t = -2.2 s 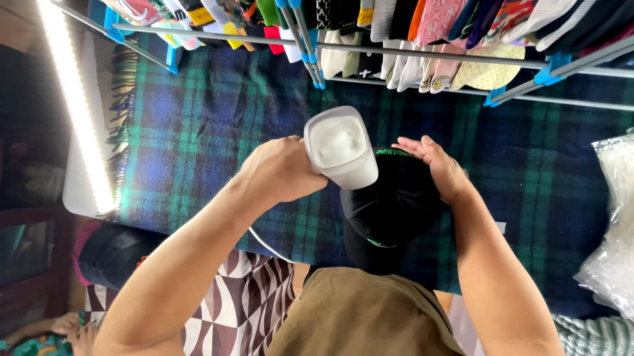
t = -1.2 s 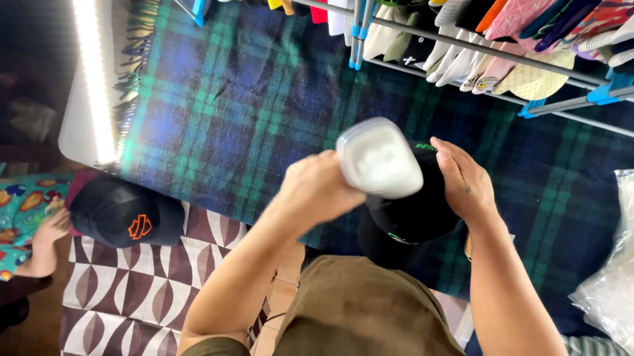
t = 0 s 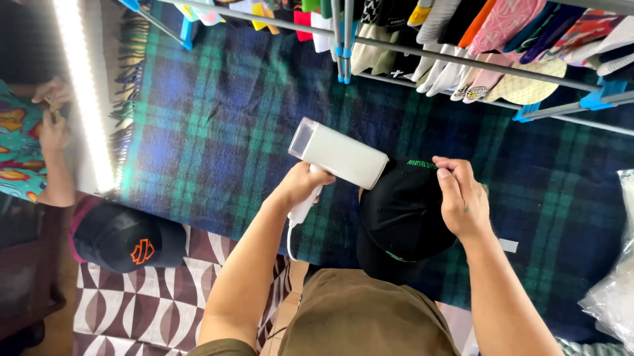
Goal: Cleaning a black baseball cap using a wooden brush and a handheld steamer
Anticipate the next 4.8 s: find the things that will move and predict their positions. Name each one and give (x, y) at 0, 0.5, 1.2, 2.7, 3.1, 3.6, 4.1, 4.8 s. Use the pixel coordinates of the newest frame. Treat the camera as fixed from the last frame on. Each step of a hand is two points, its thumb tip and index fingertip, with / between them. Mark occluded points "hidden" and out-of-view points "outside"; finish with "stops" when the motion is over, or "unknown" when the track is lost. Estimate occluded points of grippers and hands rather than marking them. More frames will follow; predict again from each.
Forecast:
white handheld steamer: (338, 155) (373, 130) (371, 128) (357, 138) (343, 129) (372, 128) (346, 132) (398, 167)
left hand: (333, 176)/(327, 173) (355, 150)/(343, 139) (354, 146)/(338, 147) (341, 158)/(330, 154) (326, 153)/(317, 144) (352, 145)/(343, 144) (337, 166)/(313, 159) (367, 194)/(351, 170)
right hand: (445, 171)/(441, 168) (447, 174)/(436, 167) (445, 174)/(437, 165) (442, 176)/(437, 163) (442, 176)/(436, 163) (442, 175)/(436, 163) (449, 171)/(437, 162) (459, 170)/(443, 159)

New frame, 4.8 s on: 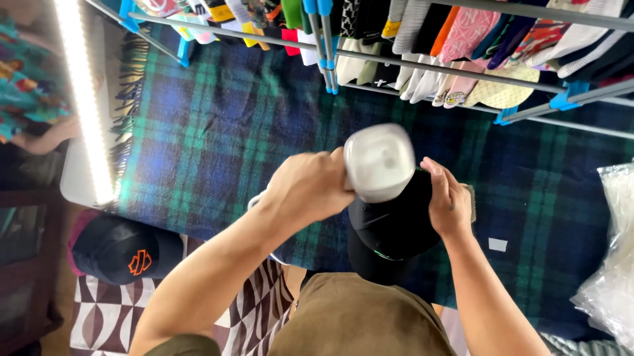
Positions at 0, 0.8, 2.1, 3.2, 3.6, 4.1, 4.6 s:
white handheld steamer: (378, 164) (330, 157) (341, 189) (400, 183) (312, 227) (313, 183) (330, 136)
left hand: (350, 191)/(335, 169) (320, 179)/(316, 181) (320, 217)/(314, 205) (367, 205)/(349, 186) (310, 247)/(307, 243) (314, 205)/(310, 200) (326, 162)/(311, 161)
right hand: (440, 168)/(425, 159) (441, 167)/(423, 160) (437, 166)/(423, 162) (431, 179)/(425, 169) (427, 168)/(420, 161) (427, 166)/(420, 158) (447, 175)/(450, 161)

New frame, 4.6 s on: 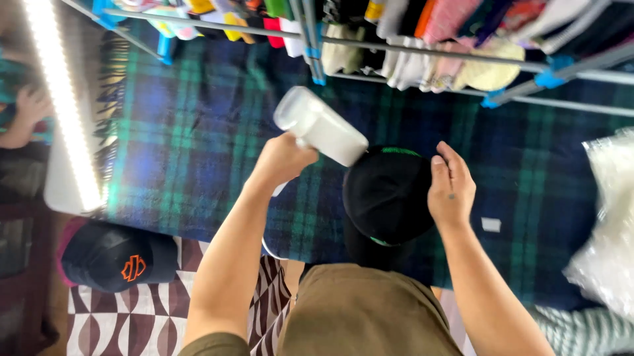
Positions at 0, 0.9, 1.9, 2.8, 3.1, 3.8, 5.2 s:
white handheld steamer: (320, 128) (562, 202) (436, 163) (437, 165) (424, 163) (496, 195) (474, 214)
left hand: (318, 154)/(302, 154) (375, 214)/(354, 181) (380, 222)/(345, 183) (379, 223)/(345, 183) (379, 225)/(344, 184) (392, 141)/(401, 149) (388, 143)/(401, 146)
right hand: (438, 159)/(440, 146) (563, 243)/(596, 206) (459, 200)/(478, 185) (552, 212)/(477, 196) (498, 204)/(469, 194) (494, 218)/(490, 224) (470, 234)/(464, 238)

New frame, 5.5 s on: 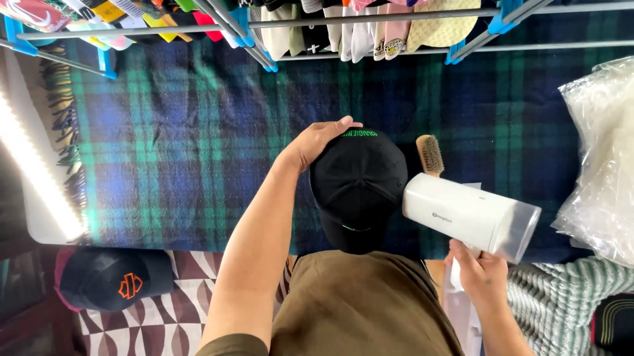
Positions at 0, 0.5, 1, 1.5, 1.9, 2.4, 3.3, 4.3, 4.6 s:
white handheld steamer: (471, 218) (471, 194) (463, 184) (453, 180) (445, 157) (429, 157) (476, 172) (468, 190) (454, 170)
left hand: (351, 116)/(362, 128) (372, 132)/(368, 132) (371, 130)/(369, 132) (371, 130)/(369, 132) (369, 128)/(368, 130) (368, 127)/(369, 131) (349, 124)/(365, 127) (354, 115)/(366, 125) (344, 128)/(364, 125)
right hand: (454, 241)/(451, 253) (470, 233)/(489, 224) (472, 227)/(493, 206) (465, 224)/(480, 204) (454, 204)/(470, 187) (444, 203)/(466, 185) (472, 201)/(473, 212) (457, 217)/(454, 212) (460, 210)/(470, 199)

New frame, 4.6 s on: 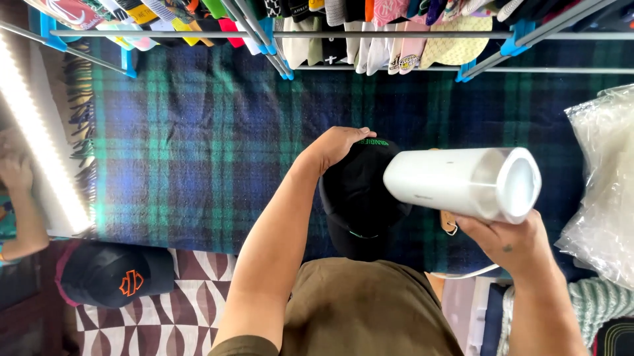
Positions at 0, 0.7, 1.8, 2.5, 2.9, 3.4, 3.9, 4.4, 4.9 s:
white handheld steamer: (463, 183) (474, 216) (462, 204) (455, 134) (470, 252) (427, 259) (421, 251) (426, 226) (436, 220)
left hand: (355, 137)/(375, 135) (324, 189)/(319, 167) (321, 190)/(316, 166) (341, 151)/(353, 141) (337, 147)/(351, 140) (340, 150)/(345, 140) stops
right hand: (467, 222)/(477, 212) (467, 241)/(465, 259) (457, 225)/(455, 228) (459, 161)/(460, 164) (449, 277)/(463, 267) (416, 287)/(446, 278) (409, 281)/(442, 277) (417, 270)/(446, 257) (425, 261)/(451, 246)

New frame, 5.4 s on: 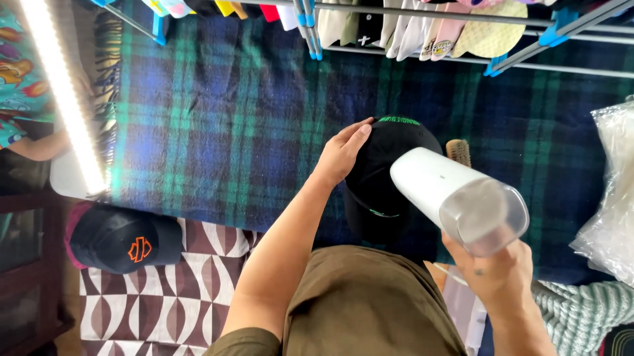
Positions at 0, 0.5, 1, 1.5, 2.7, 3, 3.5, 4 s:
white handheld steamer: (458, 198) (483, 238) (320, 197) (376, 205) (335, 232) (337, 230) (334, 230) (304, 180)
left hand: (367, 125)/(373, 120) (346, 177)/(350, 165) (343, 250)/(339, 228) (350, 239)/(342, 210) (354, 242)/(361, 246) (354, 242)/(361, 244) (351, 242)/(355, 253) (315, 197)/(312, 204)
right hand: (447, 241)/(477, 237) (448, 271)/(500, 242) (394, 212)/(389, 192) (386, 131)/(381, 120) stops

